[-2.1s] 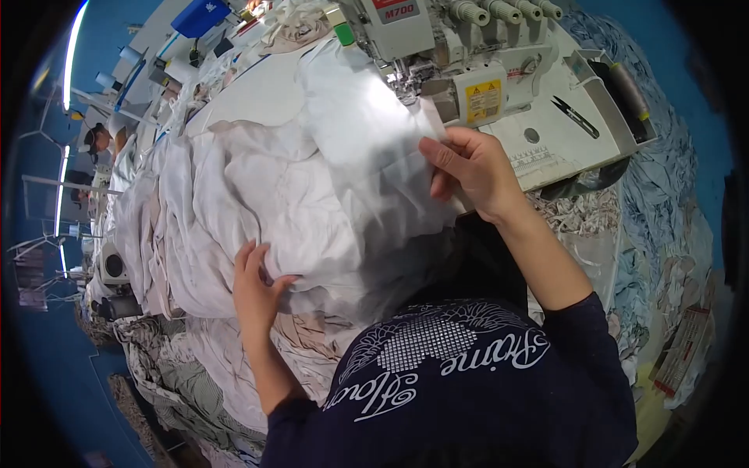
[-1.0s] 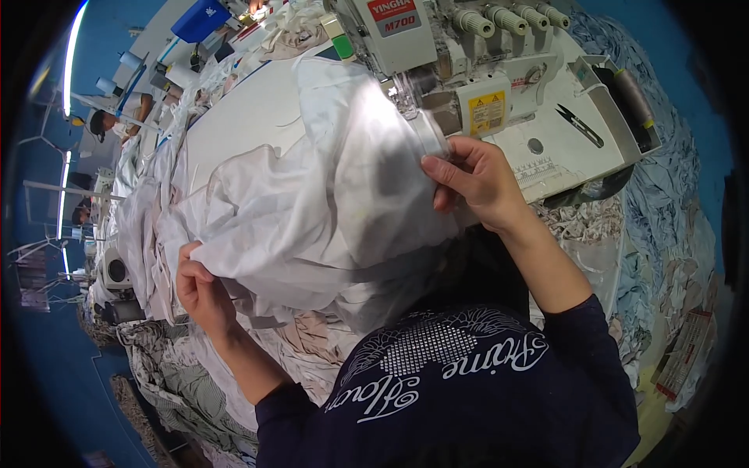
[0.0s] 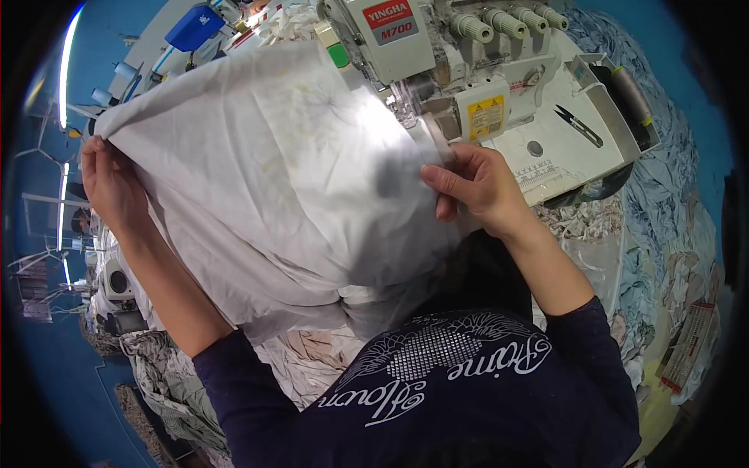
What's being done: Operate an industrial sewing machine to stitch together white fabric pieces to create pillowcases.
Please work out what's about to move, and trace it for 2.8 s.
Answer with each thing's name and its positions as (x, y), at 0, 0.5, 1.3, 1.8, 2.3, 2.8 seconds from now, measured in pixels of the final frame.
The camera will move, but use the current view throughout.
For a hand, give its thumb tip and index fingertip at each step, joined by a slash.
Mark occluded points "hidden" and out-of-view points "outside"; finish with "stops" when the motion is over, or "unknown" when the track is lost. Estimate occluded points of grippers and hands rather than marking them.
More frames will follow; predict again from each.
large white fabric piece: (293, 181) (277, 171) (332, 199) (308, 183) (293, 174) (332, 168)
left hand: (101, 140)/(104, 137) (67, 86)/(71, 76) (233, 214)/(226, 205) (155, 117)/(147, 114) (116, 47)/(108, 46) (243, 118)/(223, 98)

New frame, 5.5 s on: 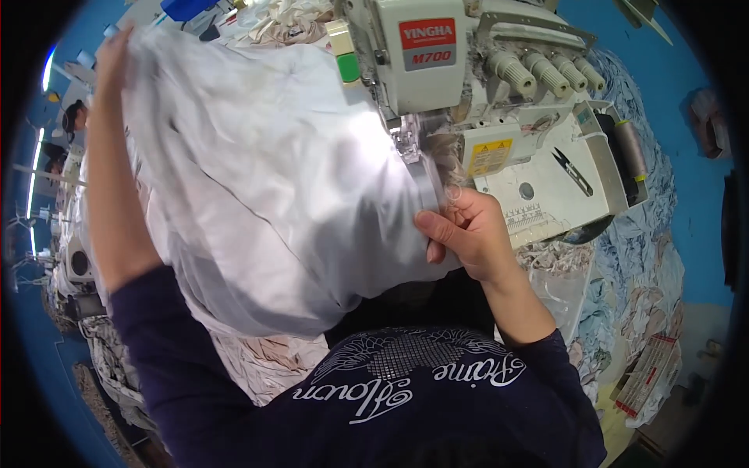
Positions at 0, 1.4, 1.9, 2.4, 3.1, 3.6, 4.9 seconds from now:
large white fabric piece: (293, 181) (310, 193) (291, 190) (277, 182) (274, 183) (269, 184) (224, 216)
bunch of beige fabric trimmings: (452, 199) (460, 190) (460, 186) (460, 186) (450, 185) (510, 187) (498, 206)
left hand: (174, 18)/(173, 19) (161, 37)/(154, 34) outside unknown
right hand: (433, 209)/(433, 208) (432, 223)/(442, 227) (431, 222)/(442, 228) (426, 224)/(439, 227) (429, 219)/(425, 221) (470, 226)/(493, 212) (446, 331)/(451, 322)

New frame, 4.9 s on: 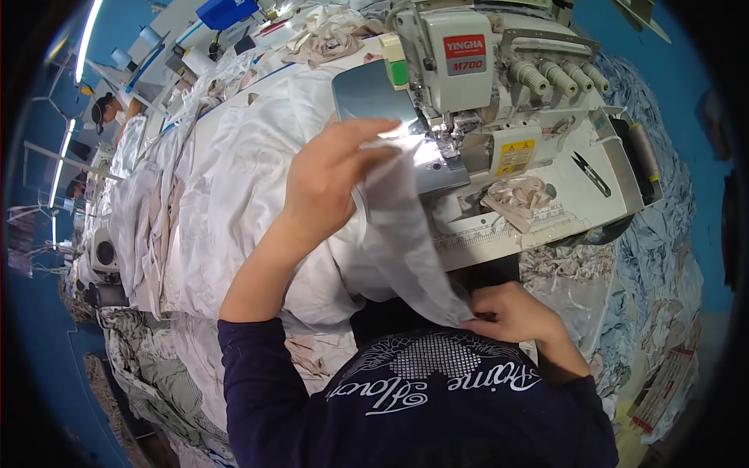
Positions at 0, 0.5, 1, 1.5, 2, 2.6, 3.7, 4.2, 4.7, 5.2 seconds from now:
large white fabric piece: (275, 193) (274, 194) (295, 189) (298, 189) (362, 231) (355, 211) (295, 281) (299, 301) (304, 325) (375, 244)
left hand: (369, 156)/(385, 139) (381, 220)/(415, 191) (408, 216)/(447, 184) (410, 208)/(447, 179) (380, 167)/(421, 140) (343, 90)/(354, 79) (347, 332)/(327, 316) unknown
right hand: (472, 322)/(477, 313) (432, 289)/(435, 261) (457, 236)/(452, 232) (462, 227)/(457, 229) (460, 212)/(456, 214) (463, 201)/(462, 207) (330, 415)/(324, 404) (337, 314)/(331, 303) (454, 348)/(439, 325) (590, 302)/(582, 289)

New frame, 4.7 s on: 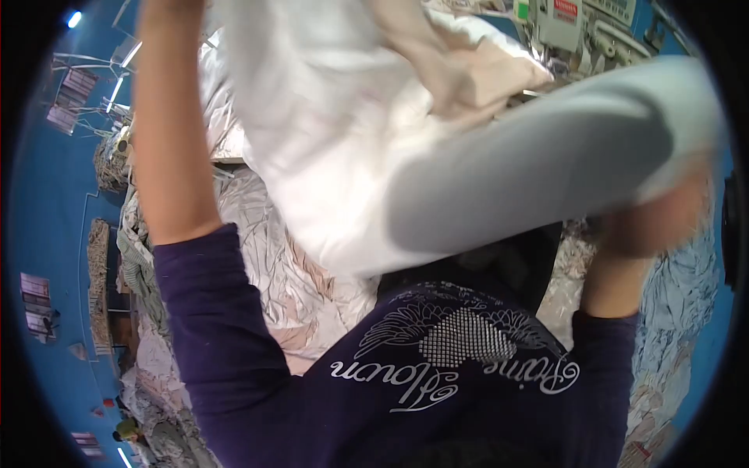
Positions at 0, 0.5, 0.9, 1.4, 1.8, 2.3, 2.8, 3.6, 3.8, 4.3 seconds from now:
large white fabric piece: (386, 146) (445, 157) (434, 144) (410, 145) (402, 143) (410, 102) (390, 135) (458, 105) (460, 105) (451, 83)
right hand: (516, 216)/(506, 190) (608, 310)/(603, 298) (494, 246)/(496, 236) (485, 239)/(497, 220) (486, 265)/(490, 268) (461, 228)/(469, 204) (511, 233)/(515, 221) (537, 120)/(533, 130) (534, 120)/(537, 132) (533, 119)/(538, 134)

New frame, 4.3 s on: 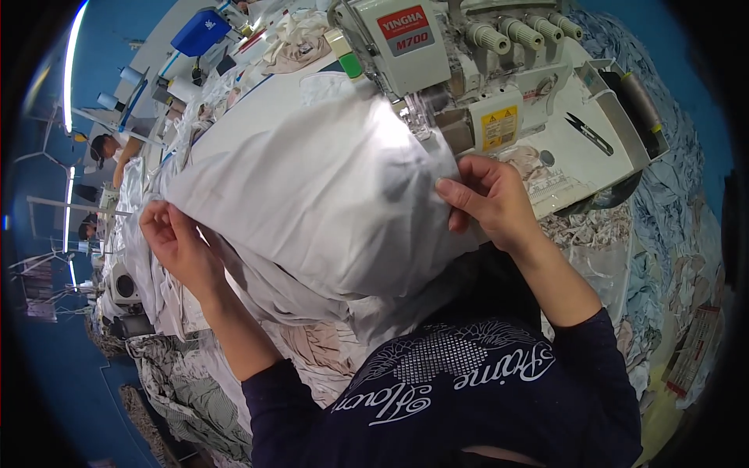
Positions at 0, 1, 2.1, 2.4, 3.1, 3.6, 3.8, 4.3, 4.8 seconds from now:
large white fabric piece: (328, 211) (302, 175) (334, 201) (316, 176) (340, 205) (315, 175) (299, 170) (328, 192) (334, 188)
left hand: (173, 204)/(166, 202) (111, 59)/(110, 53) (182, 128)/(178, 133) (147, 68)/(141, 71) (263, 197)/(259, 190) (154, 86)/(148, 83) (131, 57)/(124, 56) (306, 244)/(301, 221) (201, 160)/(201, 155)

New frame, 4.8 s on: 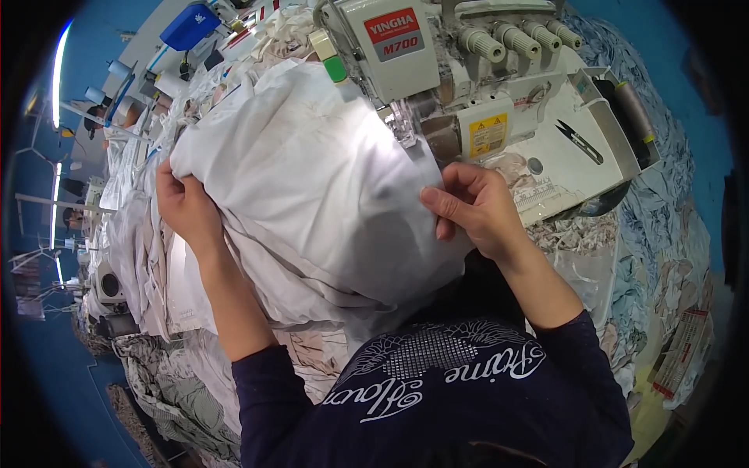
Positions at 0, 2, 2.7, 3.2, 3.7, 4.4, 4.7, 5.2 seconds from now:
large white fabric piece: (316, 193) (260, 191) (315, 203) (316, 193) (307, 187) (274, 165) (271, 191) (266, 189)
right hand: (425, 194)/(437, 205) (431, 212)/(444, 220) (424, 196)/(441, 205) (424, 198)/(444, 206) (424, 198)/(441, 205) (422, 194)/(440, 204) (417, 195)/(433, 204) (435, 198)/(434, 194)

